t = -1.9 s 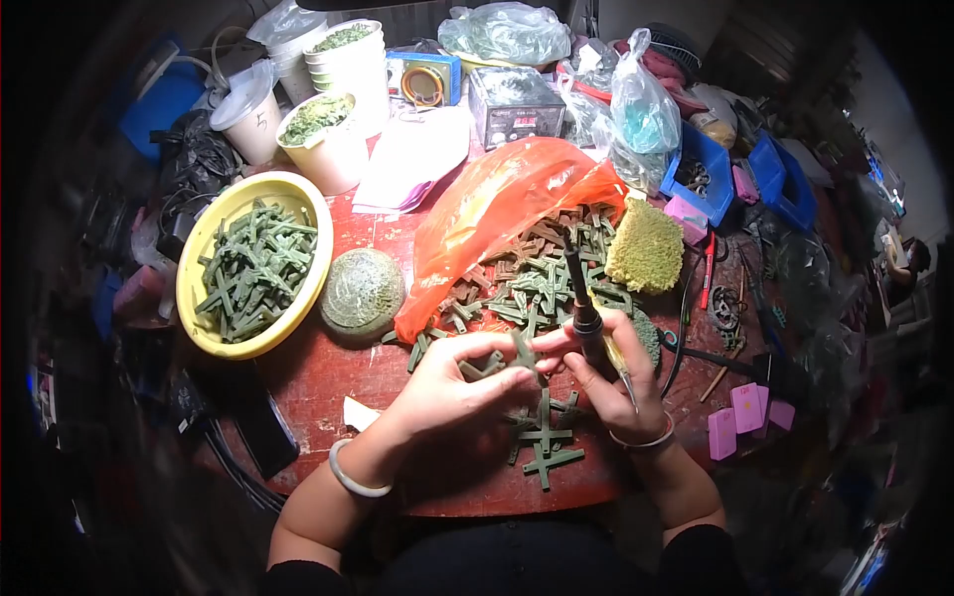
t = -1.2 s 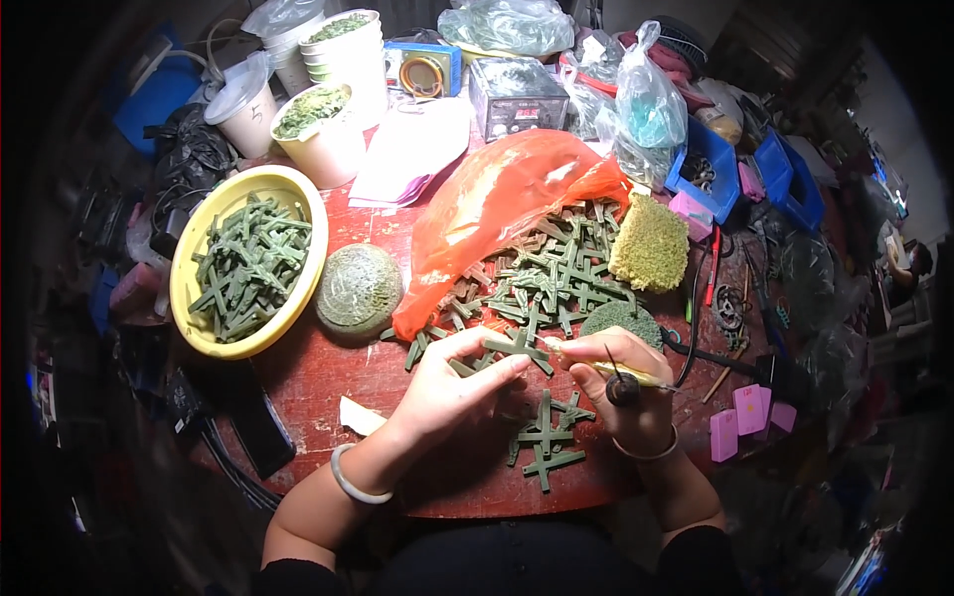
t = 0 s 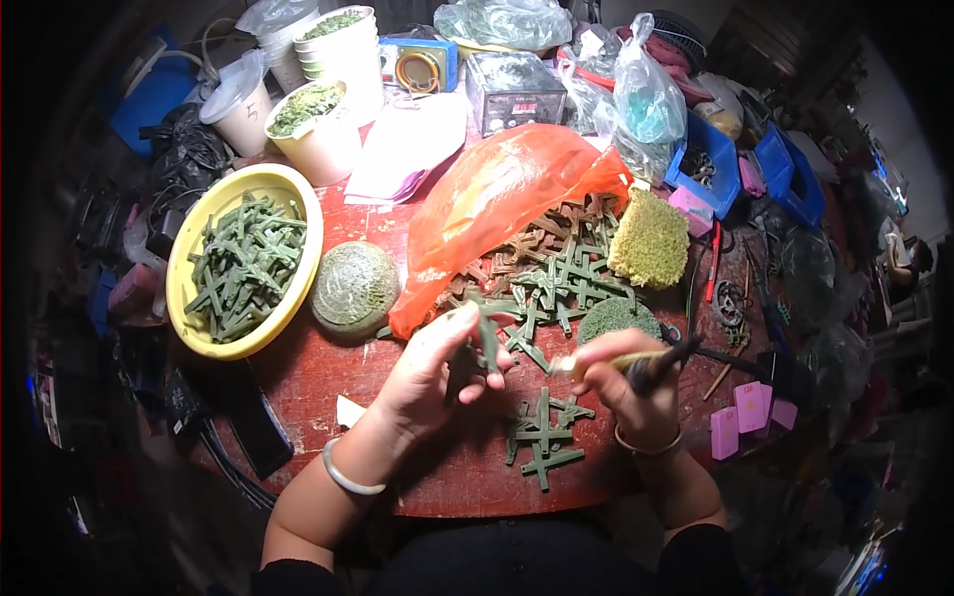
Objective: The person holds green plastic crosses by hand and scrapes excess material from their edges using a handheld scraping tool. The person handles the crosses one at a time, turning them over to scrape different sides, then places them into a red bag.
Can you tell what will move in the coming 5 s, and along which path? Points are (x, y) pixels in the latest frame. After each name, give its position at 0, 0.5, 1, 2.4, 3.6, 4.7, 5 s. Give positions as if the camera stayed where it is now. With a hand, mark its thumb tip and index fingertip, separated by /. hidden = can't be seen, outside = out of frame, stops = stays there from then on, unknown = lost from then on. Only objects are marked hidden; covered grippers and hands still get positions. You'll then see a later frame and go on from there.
black soldering iron: (651, 370) (543, 343) (592, 346) (547, 351) (590, 314) (594, 322) (609, 342)
yellow scraping tool: (623, 361) (576, 357) (625, 357) (589, 359) (618, 355) (622, 346) (631, 351)
green plastic cross: (487, 340) (516, 443) (532, 342) (463, 411) hidden hidden hidden
green plastic cross: (459, 370) (477, 423) (477, 350) (424, 395) hidden hidden hidden
green plastic cross: (544, 432) (544, 432) (544, 432) (544, 432) (553, 403) (509, 360) (440, 319)
left hand: (462, 308)/(498, 318) (517, 469)/(540, 458) (512, 345)/(523, 347) (476, 445)/(484, 431) (545, 433)/(561, 375) (511, 369)/(521, 384) (474, 332)/(487, 332)
right hand: (589, 369)/(579, 359) (547, 370)/(566, 339) (565, 373)/(604, 351) (540, 404)/(569, 360) (559, 371)/(581, 347) (577, 346)/(591, 330) (571, 363)/(567, 347)

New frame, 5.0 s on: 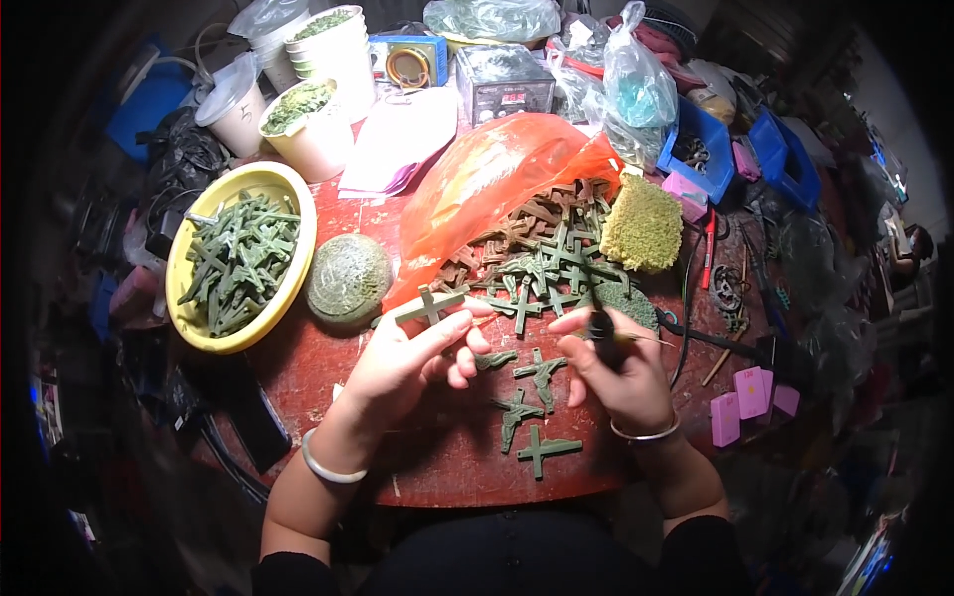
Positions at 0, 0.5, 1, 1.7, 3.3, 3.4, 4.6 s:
black soldering iron: (601, 325) (600, 322) (579, 317) (590, 317) (552, 310) (555, 309) (564, 310)
yellow scraping tool: (623, 334) (625, 339) (612, 344) (621, 353) (593, 332) (595, 330) (603, 332)
green plastic cross: (429, 307) (469, 364) (441, 350) (448, 336) hidden hidden (470, 376)
green plastic cross: (493, 361) (502, 361) (513, 376) (506, 341) hidden hidden hidden
green plastic cross: (540, 372) (540, 372) (540, 372) (540, 372) (540, 372) (540, 372) (533, 354)
left hand: (463, 318)/(478, 319) (488, 377)/(481, 355) (492, 341)/(511, 352) (484, 338)/(520, 332) (532, 401)/(522, 379) (533, 401)/(522, 382) (516, 374)/(522, 374)
right hand: (562, 347)/(558, 331) (563, 334)/(569, 311) (547, 348)/(558, 320) (557, 344)/(579, 320) (567, 345)/(570, 318) stops

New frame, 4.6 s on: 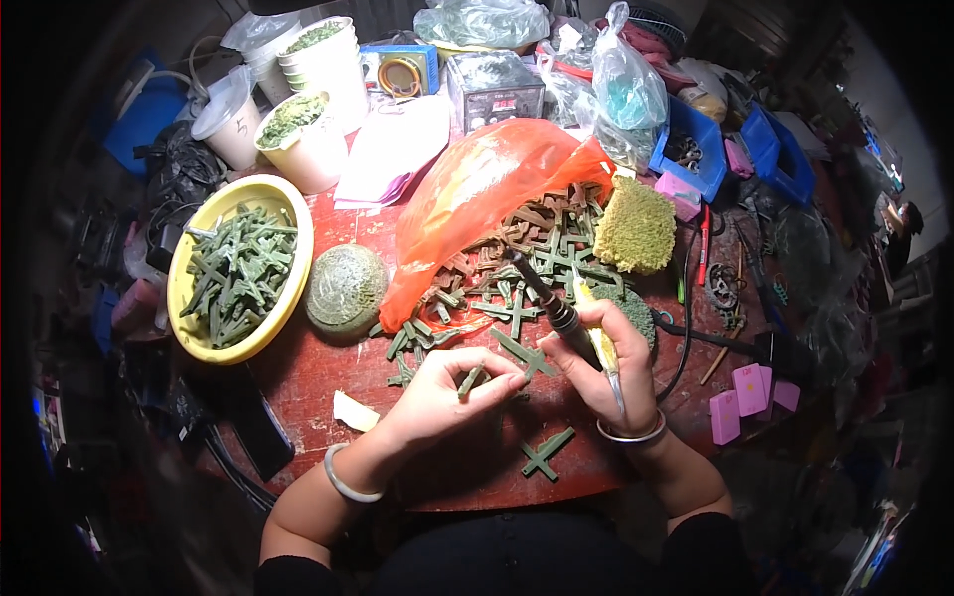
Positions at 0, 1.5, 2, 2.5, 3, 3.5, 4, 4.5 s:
black soldering iron: (560, 314) (615, 303) (586, 312) (651, 337) (635, 354) (598, 371) stops
yellow scraping tool: (599, 335) (638, 322) (618, 332) (690, 357) (676, 373) (638, 372) stops
green plastic cross: (470, 381) (440, 371) (442, 374) (446, 359) stops
green plastic cross: (529, 359) (521, 341) (515, 339) (520, 366) stops
left hand: (515, 379)/(521, 379) (491, 356)/(499, 345) (489, 353)/(495, 342) (498, 362)/(499, 353) stops
right hand: (549, 343)/(567, 325) (578, 327)/(599, 286) (569, 332)/(585, 303) (648, 360)/(667, 346) (640, 372)/(661, 365) (597, 388)/(619, 373) (592, 392)/(613, 378) (592, 392)/(613, 378)

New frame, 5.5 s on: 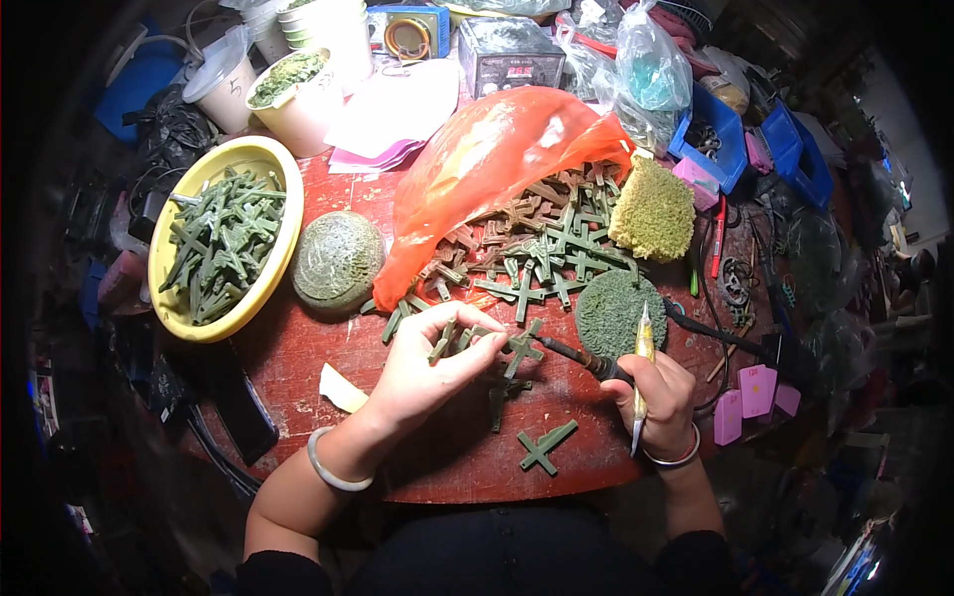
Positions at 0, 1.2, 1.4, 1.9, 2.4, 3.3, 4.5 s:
black soldering iron: (601, 367) (641, 333) (642, 336) (631, 341) (587, 305) (562, 320) (597, 407)
yellow scraping tool: (644, 365) (673, 353) (671, 351) (664, 354) (625, 323) (600, 326) (599, 377)
green plastic cross: hidden (410, 360) (410, 360) (469, 355) (526, 348) (510, 349) (500, 362)
right hand: (598, 385)/(622, 368) (642, 352)/(653, 344) (637, 349)/(650, 343) (629, 355)/(645, 344) (560, 343)/(586, 319) (557, 347)/(561, 326) (545, 381)/(543, 359)

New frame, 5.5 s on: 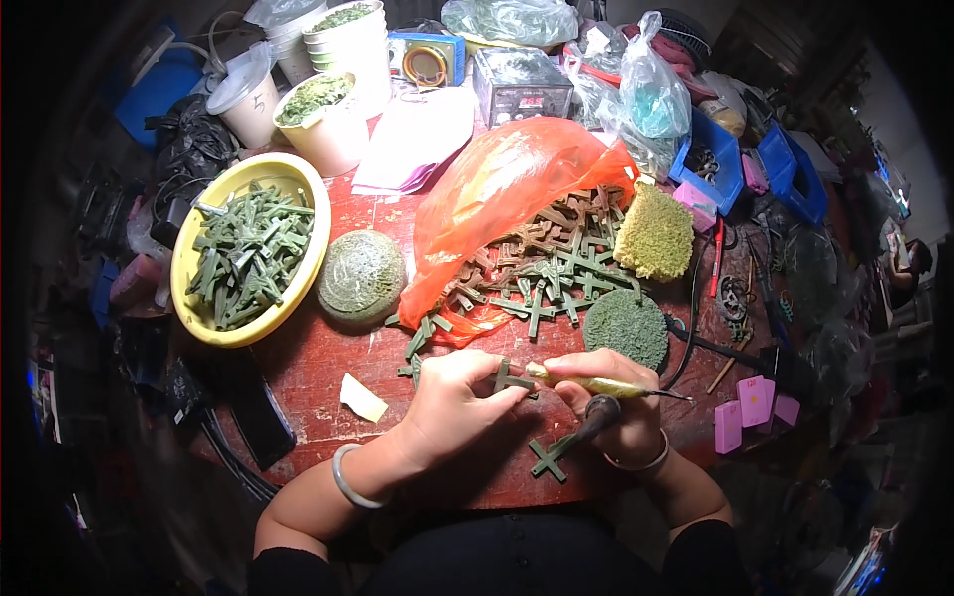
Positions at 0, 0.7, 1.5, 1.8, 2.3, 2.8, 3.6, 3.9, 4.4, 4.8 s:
black soldering iron: (599, 413) (633, 363) (633, 365) (626, 381) (702, 342) (703, 318) (642, 327) (600, 346) (653, 391) (576, 420)
yellow scraping tool: (599, 384) (613, 350) (618, 350) (606, 367) (664, 333) (671, 317) (636, 325) (616, 346) (627, 353) (585, 392)
red plastic bag: (501, 182) (501, 182) (501, 182) (501, 182) (501, 182) (522, 159) (497, 212) stops
green plastic cross: hidden (509, 401) (524, 360) (520, 356) hidden hidden hidden hidden hidden hidden
green plastic cross: (508, 378) (487, 368) (459, 354) (459, 352) hidden hidden hidden hidden hidden hidden
left hand: (522, 389)/(506, 376) (509, 415)/(493, 378) (501, 355)/(516, 347) (501, 350)/(516, 345) (540, 281)/(532, 274) (535, 219)/(569, 206) (493, 384)/(536, 366) (485, 400)/(532, 383) (526, 379)/(537, 371) (517, 367)/(525, 361)
right hand: (557, 391)/(554, 369) (585, 351)/(579, 334) (586, 355)/(583, 336) (570, 380)/(567, 360) (647, 329)/(640, 310) (654, 310)/(647, 291) (601, 325)/(604, 297) (562, 363)/(569, 323) (590, 377)/(616, 344) (551, 422)/(552, 379)

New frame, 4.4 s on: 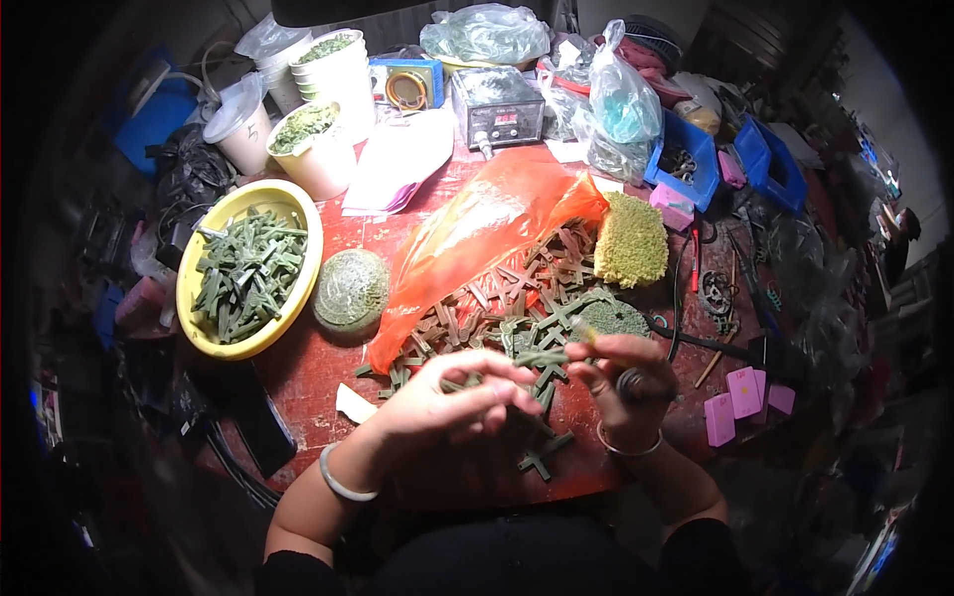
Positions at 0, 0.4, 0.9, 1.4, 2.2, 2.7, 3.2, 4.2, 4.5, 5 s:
black soldering iron: (632, 384) (557, 416) (610, 373) (597, 334) (549, 333) (578, 326) (587, 315) (540, 337) (517, 382) (572, 320)
yellow scraping tool: (604, 349) (564, 389) (591, 364) (617, 342) (582, 344) (599, 344) (614, 346) (585, 349) (557, 361) (601, 335)
green plastic cross: hidden (496, 358) (509, 366) (507, 362) (472, 365) (472, 378) (467, 371) (425, 358) (454, 386) (463, 393)
left hand: (508, 379)/(520, 372) (498, 368)/(508, 363) (506, 379)/(513, 373) (489, 357)/(512, 372) (492, 384)/(497, 367) (514, 400)/(514, 368) (502, 393)/(507, 355) (478, 358)/(478, 354) (503, 399)/(492, 384) (507, 414)/(484, 394)
right hand: (570, 375)/(591, 341) (534, 419)/(531, 377) (558, 373)/(558, 353) (578, 339)/(579, 319) (550, 358)/(560, 329) (553, 358)/(563, 333) (568, 342)/(570, 324) (546, 373)/(562, 341) (526, 400)/(530, 373) (550, 352)/(568, 332)

